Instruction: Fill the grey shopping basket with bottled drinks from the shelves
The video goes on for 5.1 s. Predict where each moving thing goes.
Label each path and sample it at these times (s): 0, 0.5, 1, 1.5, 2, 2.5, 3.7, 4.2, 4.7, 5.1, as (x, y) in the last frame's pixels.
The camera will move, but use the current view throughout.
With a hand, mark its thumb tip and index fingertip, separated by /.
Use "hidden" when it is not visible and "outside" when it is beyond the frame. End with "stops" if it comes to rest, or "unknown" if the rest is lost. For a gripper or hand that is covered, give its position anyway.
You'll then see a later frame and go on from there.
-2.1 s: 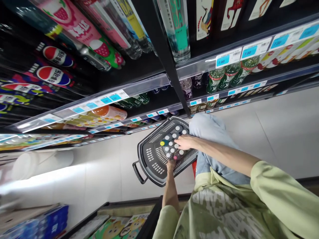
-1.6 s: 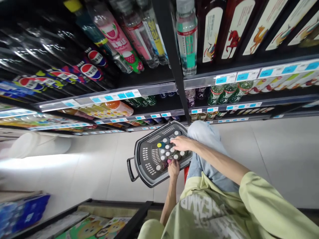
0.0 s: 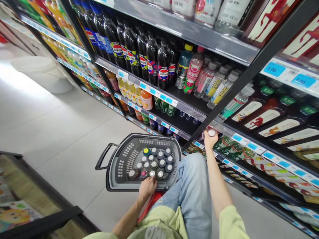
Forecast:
purple drink bottle with white cap: (209, 133) (207, 140) (182, 156) (185, 165) (181, 165) (178, 164) (184, 164) (185, 167) (185, 168) (188, 171)
left hand: (154, 180)/(154, 181) (153, 183)/(156, 184) (175, 177)/(165, 162) (179, 185)/(182, 187) (175, 176)/(179, 181) (170, 174)/(176, 183) (182, 187)/(180, 189) (174, 186)/(185, 193) (180, 187)/(184, 191) (189, 196)/(183, 189)
right hand: (206, 129)/(210, 128) (203, 136)/(205, 135) (192, 136)/(191, 139) (188, 148)/(188, 147) (182, 148)/(184, 147) (180, 145)/(181, 146) (186, 142)/(185, 143) (190, 146)/(186, 144) (190, 149)/(187, 146) (197, 152)/(192, 147)

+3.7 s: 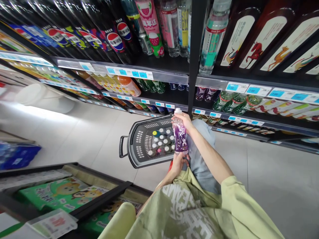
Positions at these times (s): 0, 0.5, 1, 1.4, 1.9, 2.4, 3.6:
purple drink bottle with white cap: (180, 133) (181, 135) (179, 136) (184, 138) (177, 137) (177, 135) (154, 144)
left hand: (182, 152)/(183, 154) (173, 154)/(187, 156) (180, 153)/(186, 155) (191, 157)/(187, 154) (170, 154)/(186, 164) (170, 149)/(187, 158) (163, 148)/(160, 144)
right hand: (173, 113)/(175, 115) (177, 116)/(175, 115) (178, 118)/(176, 116) (185, 119)/(181, 116) (172, 120)/(172, 119) (172, 118)/(172, 119) (160, 150)/(151, 138)

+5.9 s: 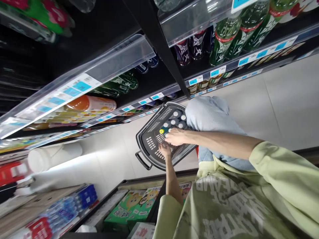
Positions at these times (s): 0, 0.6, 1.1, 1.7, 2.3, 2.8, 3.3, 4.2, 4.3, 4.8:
purple drink bottle with white cap: hidden hidden hidden hidden hidden (183, 54) (187, 53) (208, 96) (207, 106) (192, 142)
left hand: (168, 144)/(165, 140) (190, 139)/(192, 141) (189, 140)/(192, 141) (189, 140)/(191, 141) (189, 139)/(191, 140) (188, 139)/(190, 140) (188, 140)/(190, 139) (188, 142)/(190, 141) (186, 141)/(188, 139) (181, 145)/(185, 137)
right hand: (172, 141)/(171, 141) (173, 140)/(171, 137) (173, 101)/(168, 98) (189, 82)/(194, 58) (182, 54)/(180, 37) (161, 39)/(160, 33) (180, 57)/(183, 46) (213, 86)/(218, 79) (212, 99)/(218, 93) (179, 133)/(185, 129)

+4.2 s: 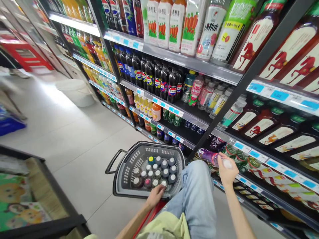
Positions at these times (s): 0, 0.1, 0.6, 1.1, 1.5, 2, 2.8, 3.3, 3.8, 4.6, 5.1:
purple drink bottle with white cap: (213, 159) (212, 159) (185, 176) (188, 174) (187, 173) (185, 178) (192, 179) (187, 178) (185, 180) (145, 160) (143, 164)
left hand: (166, 188)/(166, 190) (169, 183)/(169, 185) (171, 176)/(176, 175) (176, 183)/(177, 179) (175, 191)/(175, 175) (170, 183)/(178, 197) (179, 196)/(182, 195) (181, 182)/(181, 180) (187, 166)/(185, 161) (143, 157)/(139, 156) (143, 168)/(143, 164)
right hand: (218, 156)/(221, 157) (216, 157)/(219, 158) (194, 157)/(195, 160) (191, 158)/(194, 161) (192, 157)/(195, 160) (192, 159)/(194, 159) (192, 157)/(194, 156) (180, 168)/(186, 155) (176, 181)/(178, 160) (198, 171)/(195, 170) (197, 169)/(194, 169)

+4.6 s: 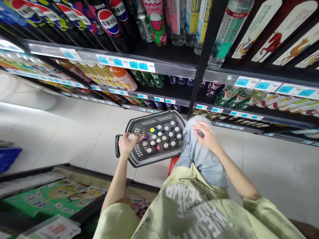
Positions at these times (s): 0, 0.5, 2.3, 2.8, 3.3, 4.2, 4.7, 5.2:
green drink bottle with white cap: (226, 96) (226, 96) (226, 96) (226, 96) (226, 96) (226, 96) (229, 95) (225, 102)
left hand: (137, 135)/(133, 135) (145, 141)/(144, 138) unknown
right hand: (195, 130)/(192, 131) (193, 129)/(190, 130) (187, 125)/(185, 127) (189, 126)/(187, 127) (195, 126)/(193, 127) (227, 88)/(239, 81) (223, 89)/(229, 87) (214, 101)/(218, 98)

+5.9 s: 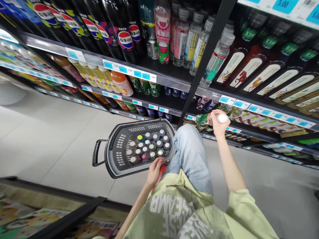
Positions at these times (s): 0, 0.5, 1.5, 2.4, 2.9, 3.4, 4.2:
green drink bottle with white cap: (209, 119) (193, 143) (190, 148) (190, 149) (187, 148) (189, 150) (177, 150)
left hand: (162, 158)/(164, 160) (189, 162)/(187, 150) (179, 164)/(176, 153) (181, 166)/(179, 157) (182, 167)/(175, 153) (174, 161)/(179, 170) (159, 151)/(169, 156)
right hand: (211, 113)/(213, 115) (206, 124)/(204, 127) (198, 133)/(197, 131) (197, 133)/(200, 130) (196, 132)/(196, 130) (198, 133)/(200, 131) (182, 147)/(183, 141)

